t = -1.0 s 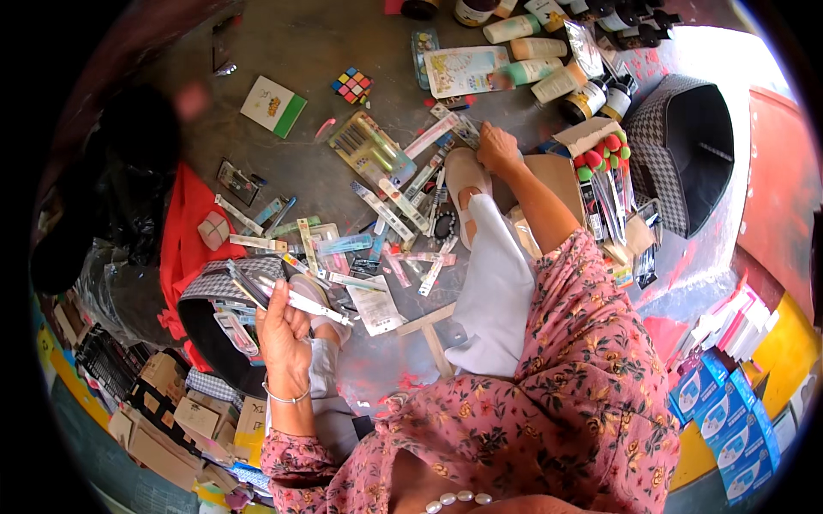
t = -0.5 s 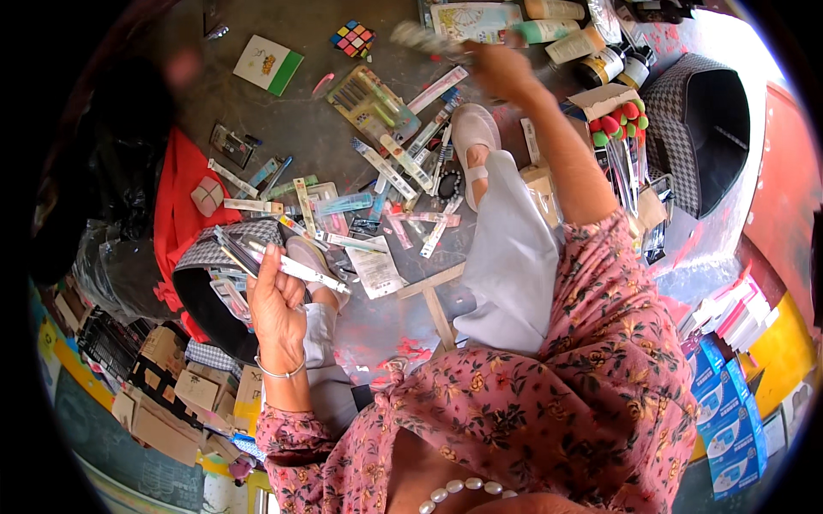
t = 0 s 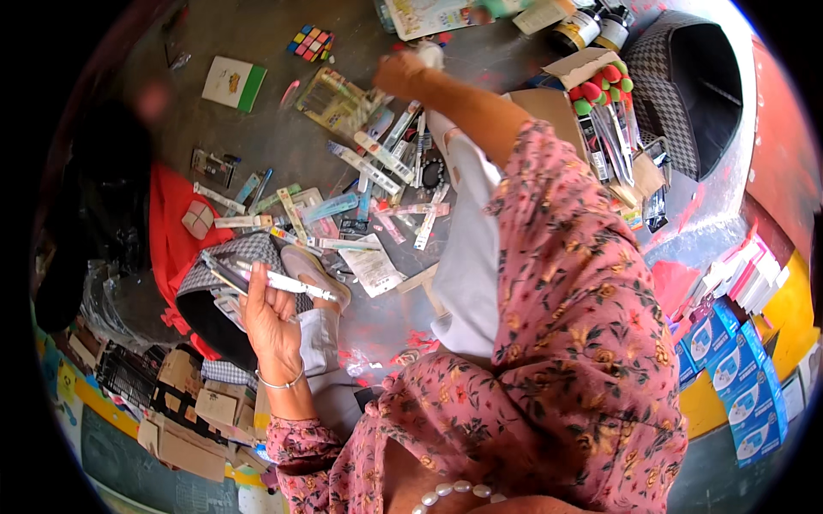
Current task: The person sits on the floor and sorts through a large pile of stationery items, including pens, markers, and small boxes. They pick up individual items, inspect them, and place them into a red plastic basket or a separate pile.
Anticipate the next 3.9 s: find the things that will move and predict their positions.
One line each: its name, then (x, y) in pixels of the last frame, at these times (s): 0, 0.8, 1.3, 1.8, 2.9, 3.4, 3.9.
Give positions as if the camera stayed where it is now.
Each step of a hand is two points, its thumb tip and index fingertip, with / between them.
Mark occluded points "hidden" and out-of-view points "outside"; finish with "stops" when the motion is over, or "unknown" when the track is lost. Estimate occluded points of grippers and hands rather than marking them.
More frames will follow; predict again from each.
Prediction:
bunch of pens: (264, 276) (261, 280) (261, 282) (262, 282) (314, 267) (273, 259) (311, 187)
bunch of slim pen refill packets: (375, 100) (491, 87) (486, 45) (393, 103) (353, 160) (348, 77) (537, 69)
crumpled beige rag: hidden hidden (492, 108) (429, 150) (393, 177) (415, 134) (533, 150)
left hand: (254, 265)/(264, 271) (252, 265)/(264, 269) (257, 266)/(263, 282) (265, 267)/(276, 273) (328, 259)/(337, 275) (278, 253)/(291, 256) (317, 173)/(322, 187)
right hand: (394, 84)/(392, 81) (506, 117)/(512, 116) (488, 81)/(498, 75) (393, 138)/(416, 126) (378, 170)/(381, 159) (378, 125)/(383, 108) (517, 112)/(511, 107)

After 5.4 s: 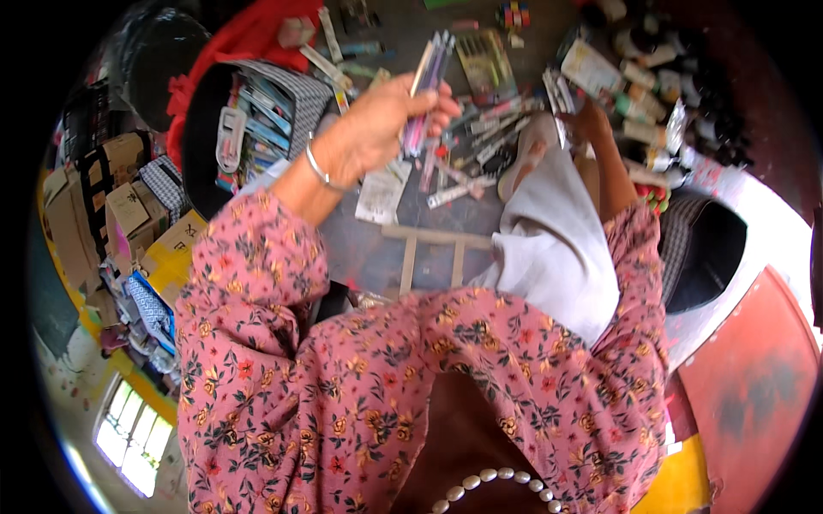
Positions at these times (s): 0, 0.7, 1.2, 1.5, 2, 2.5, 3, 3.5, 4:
bunch of pens: (426, 95) (479, 137) (432, 110) (452, 111) (446, 109) (440, 113) (438, 109) (402, 115) (381, 106)
bunch of slim pen refill packets: (559, 93) hidden hidden hidden hidden (550, 122) hidden hidden hidden
crumpled beige rag: hidden hidden (510, 129) (514, 132) (497, 111) (555, 39) (516, 103) (473, 110) (477, 111)
left hand: (439, 90)/(449, 90) (494, 138)/(503, 145) (439, 111)/(461, 123) (449, 101)/(481, 122) (454, 106)/(466, 120) (455, 121)/(464, 125) (453, 113)/(464, 118) (421, 77)/(438, 90) (389, 55)/(411, 66)
right hand: (560, 112)/(584, 98) (462, 16)/(465, 8) (498, 30)/(451, 40) (470, 41)/(472, 53) (458, 36)/(471, 59) outside (459, 28)/(456, 22) (423, 49)/(438, 59) (455, 31)/(448, 37)

